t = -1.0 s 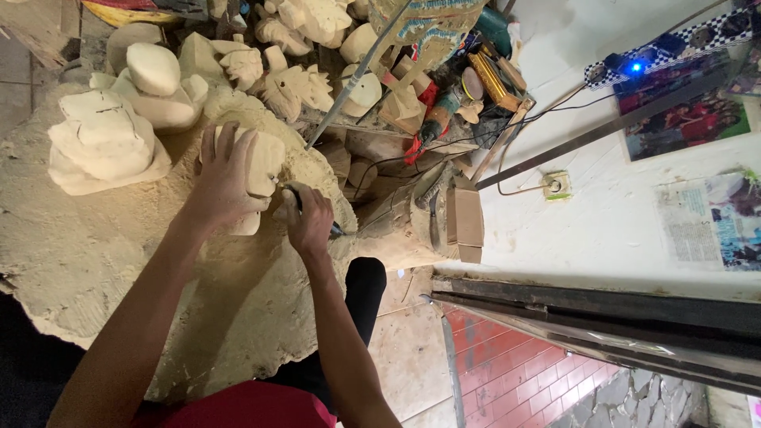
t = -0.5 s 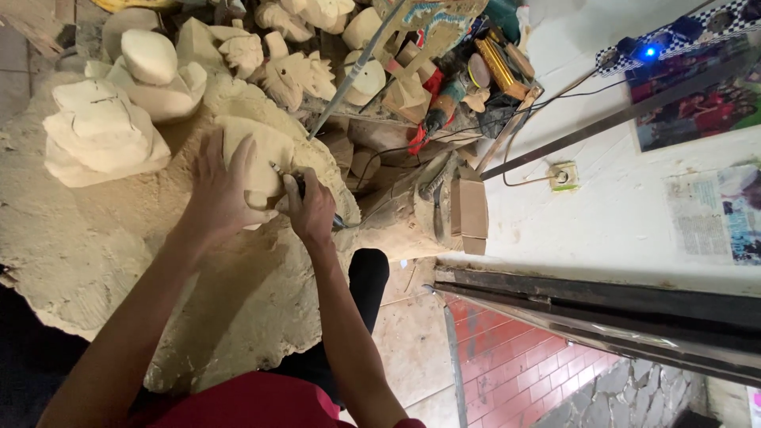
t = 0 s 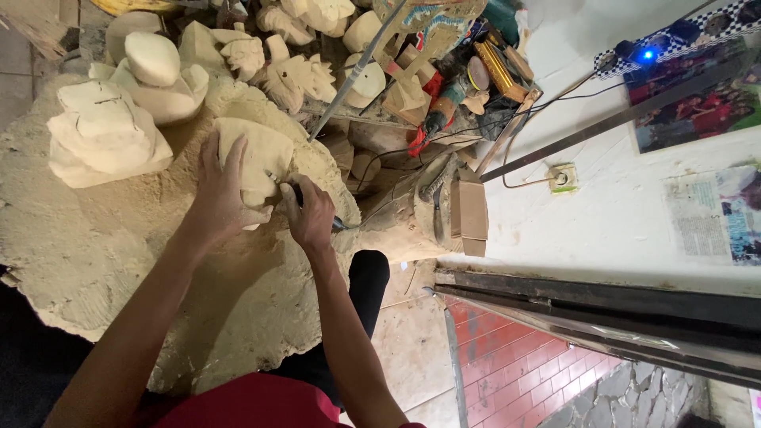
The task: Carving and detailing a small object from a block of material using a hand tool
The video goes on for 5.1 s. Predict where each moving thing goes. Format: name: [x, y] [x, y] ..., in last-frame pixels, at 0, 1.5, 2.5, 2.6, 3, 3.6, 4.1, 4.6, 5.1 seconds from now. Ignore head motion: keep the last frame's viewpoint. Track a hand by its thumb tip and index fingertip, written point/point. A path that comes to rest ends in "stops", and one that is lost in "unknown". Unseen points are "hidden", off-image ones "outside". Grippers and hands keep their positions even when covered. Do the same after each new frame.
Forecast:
pale carved wooden block: [253, 164] [248, 163] [246, 164] [247, 164] [247, 163] [251, 162] [257, 161] [266, 152] [266, 149]
black rotary carving tool: [304, 202] [300, 208] [307, 200] [306, 199] [303, 204] [306, 198] [306, 199] [307, 198] [323, 192]
left hand: [273, 215]/[245, 135] [265, 213]/[234, 131] [268, 210]/[234, 125] [266, 210]/[232, 126] [264, 208]/[231, 127] [269, 203]/[215, 132] [277, 206]/[230, 124] [276, 192]/[243, 120] [269, 195]/[230, 121]
right hand: [279, 183]/[286, 181] [272, 195]/[279, 191] [282, 181]/[290, 178] [283, 181]/[291, 177] [276, 192]/[284, 186] [283, 181]/[291, 175] [285, 183]/[291, 178] [285, 181]/[295, 176] [311, 176]/[316, 170]

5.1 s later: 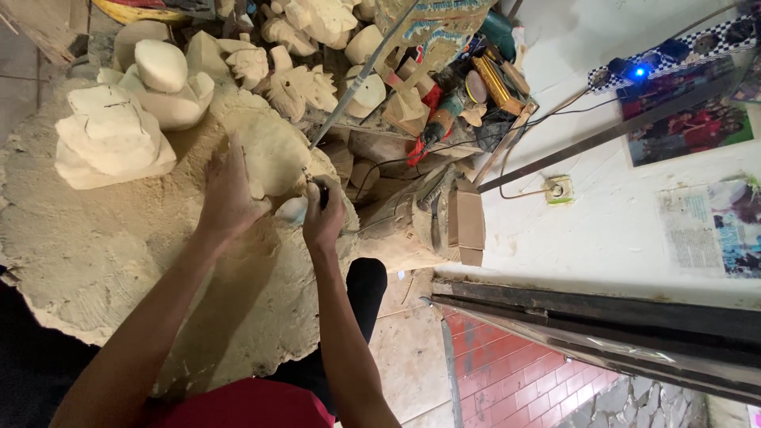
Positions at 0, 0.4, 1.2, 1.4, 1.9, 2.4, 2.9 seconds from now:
pale carved wooden block: [269, 156] [266, 143] stops
black rotary carving tool: [323, 199] [320, 200] [296, 186] [292, 192] stops
left hand: [270, 201]/[235, 128] [250, 184]/[233, 124] [264, 194]/[253, 130] [265, 194]/[253, 132] [265, 191]/[249, 129] [260, 189]/[244, 128] [269, 194]/[243, 130]
right hand: [312, 183]/[317, 177] [308, 190]/[307, 183] [282, 182]/[291, 169] [275, 188]/[285, 180] [270, 188]/[283, 186] [277, 186]/[284, 177] [276, 190]/[285, 177]

